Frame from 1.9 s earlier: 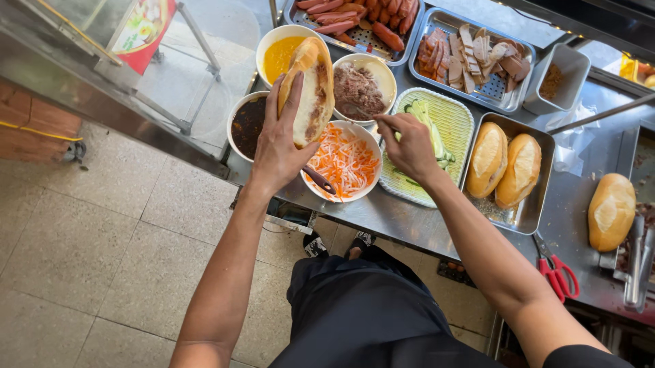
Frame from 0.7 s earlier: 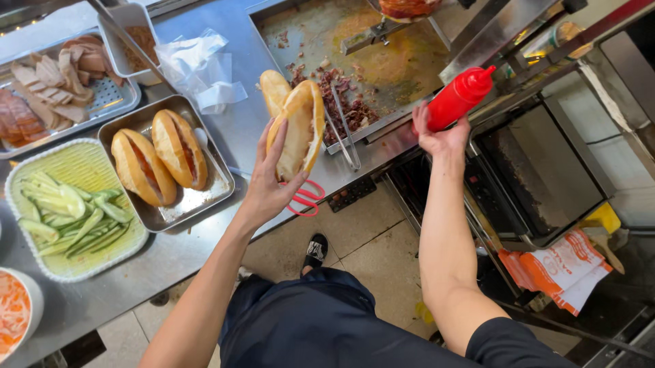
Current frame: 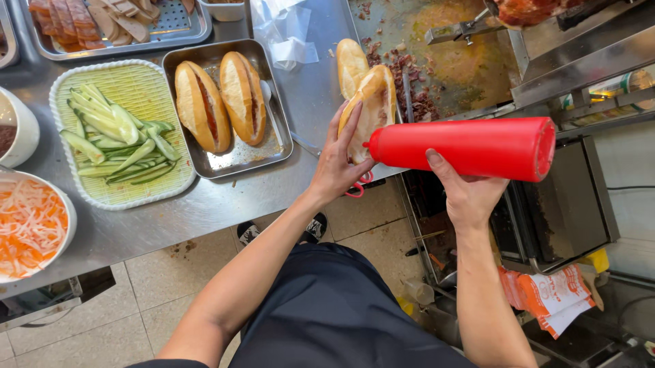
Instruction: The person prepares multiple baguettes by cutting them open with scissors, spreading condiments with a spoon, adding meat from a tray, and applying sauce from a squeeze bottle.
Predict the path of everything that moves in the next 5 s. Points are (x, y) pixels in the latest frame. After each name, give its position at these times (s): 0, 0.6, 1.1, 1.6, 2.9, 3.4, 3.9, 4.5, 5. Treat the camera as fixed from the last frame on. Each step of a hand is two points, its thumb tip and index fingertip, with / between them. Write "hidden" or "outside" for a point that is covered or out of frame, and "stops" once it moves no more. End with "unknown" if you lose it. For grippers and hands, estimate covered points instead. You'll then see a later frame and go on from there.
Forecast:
baguette: (369, 112) (371, 112) (359, 104) (184, 96) (143, 89) stops
baguette: (351, 65) (351, 65) (351, 65) (351, 65) (231, 127) (105, 174) outside outside outside
red squeeze bottle: (463, 147) (503, 115) (507, 121) (495, 141) (495, 141) (495, 141) hidden hidden hidden
left hand: (375, 163)/(356, 102) (381, 163)/(354, 97) (371, 163)/(339, 88) (216, 132)/(157, 71) (250, 166)/(198, 109) (124, 205)/(55, 169) outside outside outside
right hand: (428, 153)/(462, 133) (472, 126)/(508, 113) (506, 133)/(474, 121) (476, 148)/(452, 139) (252, 155)/(254, 72) (143, 187)/(113, 98) outside outside outside

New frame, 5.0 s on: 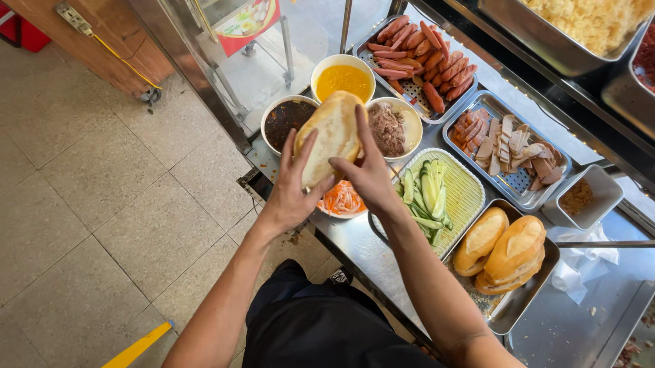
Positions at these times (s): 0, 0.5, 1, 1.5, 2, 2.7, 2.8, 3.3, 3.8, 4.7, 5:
baguette: (330, 140) (270, 114) (270, 114) (271, 115) (298, 96) (298, 86) (294, 84) (295, 87) (313, 89) (330, 96) (331, 97)
metal pâté spoon: hidden hidden hidden hidden hidden hidden hidden hidden (379, 144) (403, 151) (398, 150)
small metal butter spoon: (334, 102) (334, 102) (348, 100) (349, 107) (332, 101) (324, 112) (312, 138) hidden hidden hidden hidden
left hand: (333, 182)/(315, 131) (290, 162)/(263, 104) (293, 161)/(266, 101) (293, 162)/(263, 101) (314, 150)/(300, 84) (307, 146)/(299, 83) (304, 141)/(295, 79) (307, 144)/(289, 76) (318, 137)/(305, 80) (330, 145)/(320, 84) (328, 149)/(321, 86)
right hand: (334, 163)/(360, 102) (342, 124)/(350, 101) (367, 100)/(366, 95) (377, 104)/(371, 105) (351, 132)/(345, 121) (339, 149)/(335, 136) (332, 176)/(324, 161) (336, 120)/(348, 98) (387, 150)/(386, 145) (405, 161)/(403, 155) (414, 155)/(409, 151)

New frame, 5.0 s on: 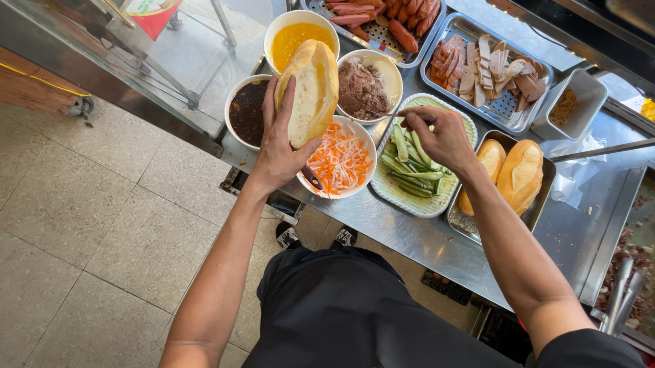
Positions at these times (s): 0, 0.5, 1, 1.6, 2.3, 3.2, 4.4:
baguette: (309, 92) (336, 85) (334, 77) (306, 66) (351, 84) outside (652, 313)
metal pâté spoon: (389, 114) (364, 82) (379, 89) (329, 145) (377, 123) hidden hidden
left hand: (317, 141)/(290, 75) (340, 137)/(327, 64) (332, 138)/(329, 71) (309, 126)/(301, 58) (349, 148)/(324, 63) (582, 330)/(644, 281) (578, 332)/(623, 280)
right hand: (409, 118)/(402, 115) (384, 112)/(378, 100) (410, 91)/(401, 86) (357, 176)/(350, 165) (389, 127)/(386, 118) outside outside

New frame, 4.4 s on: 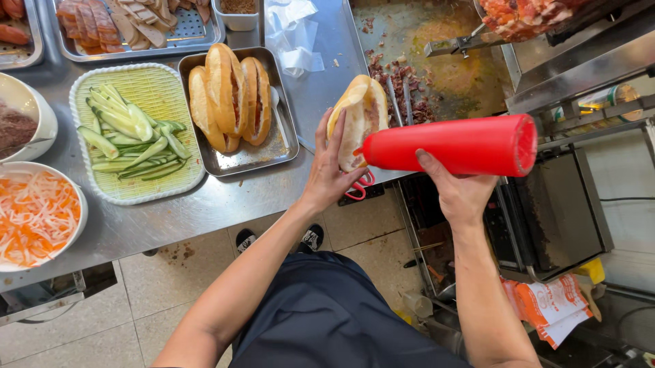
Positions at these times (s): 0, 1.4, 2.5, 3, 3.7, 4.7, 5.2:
baguette: (359, 121) (308, 113) (242, 160) (295, 153) hidden hidden hidden
red squeeze bottle: (450, 146) (505, 141) (533, 150) (533, 150) hidden hidden hidden
left hand: (368, 171)/(341, 108) (324, 150)/(277, 97) (250, 168)/(250, 159) (433, 91)/(448, 78) outside outside outside
right hand: (424, 150)/(454, 134) (491, 158)/(475, 141) (312, 128)/(297, 133) (433, 119)/(449, 85) outside outside outside

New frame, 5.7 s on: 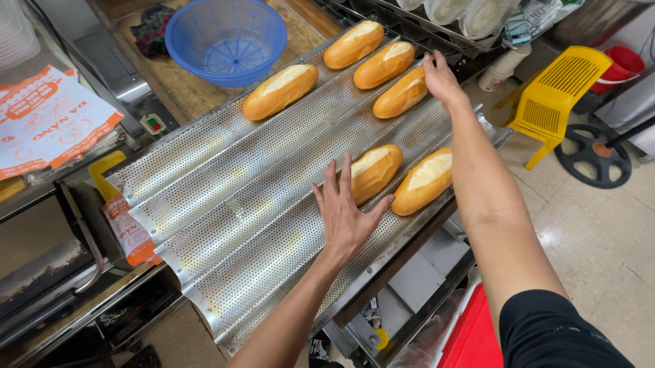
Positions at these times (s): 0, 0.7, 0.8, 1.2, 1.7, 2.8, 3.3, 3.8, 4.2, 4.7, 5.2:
baguette: (279, 92) (279, 92) (279, 92) (279, 92) (279, 92) (279, 92) (206, 133) (191, 166) stops
baguette: (353, 44) (353, 44) (353, 44) (353, 44) (353, 44) (353, 44) (353, 44) (338, 56) (253, 98) (246, 116) (207, 173)
baguette: (385, 64) (381, 73) (380, 73) (386, 76) (387, 72) (268, 143) (268, 143) (268, 143) (268, 143) (265, 155) (213, 263)
baguette: (401, 92) (310, 168) stops
left hand: (392, 199)/(344, 152) (283, 148)/(244, 117) (268, 141)/(229, 114) (266, 136)/(227, 117) (310, 152)/(254, 115) (247, 133)/(221, 120) (221, 136)/(184, 122) (237, 146)/(199, 125) (244, 141)/(207, 120) (269, 180)/(242, 152) (208, 280)/(191, 268)
right hand: (428, 53)/(434, 50) (412, 34)/(420, 38) (418, 31)/(423, 38) (423, 31)/(428, 38) (415, 34)/(422, 40) (317, 50)/(326, 57) (288, 54)/(298, 57) (369, 28)/(385, 27) (353, 31)/(360, 35) (276, 127)/(269, 86) (256, 173)/(248, 145)

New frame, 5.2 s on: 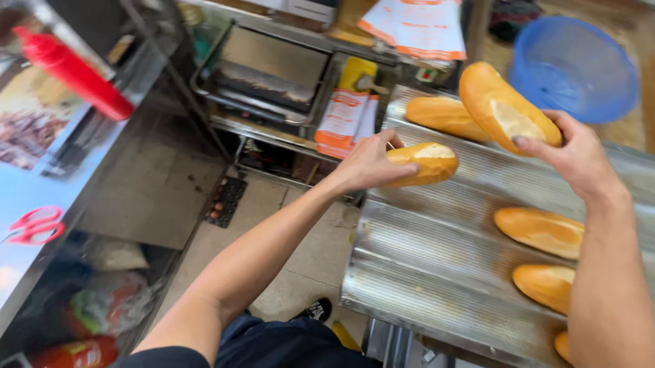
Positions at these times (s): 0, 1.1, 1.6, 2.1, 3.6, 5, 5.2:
red-handled scissors: (33, 227) (33, 227) (36, 278) outside outside outside outside
baguette: (507, 109) outside outside stops
baguette: (421, 164) outside outside outside outside outside outside
left hand: (413, 170)/(398, 151) outside outside outside outside outside outside
right hand: (520, 143)/(528, 118) outside/(16, 242) (67, 274)/(31, 264) outside/(4, 271) outside outside outside

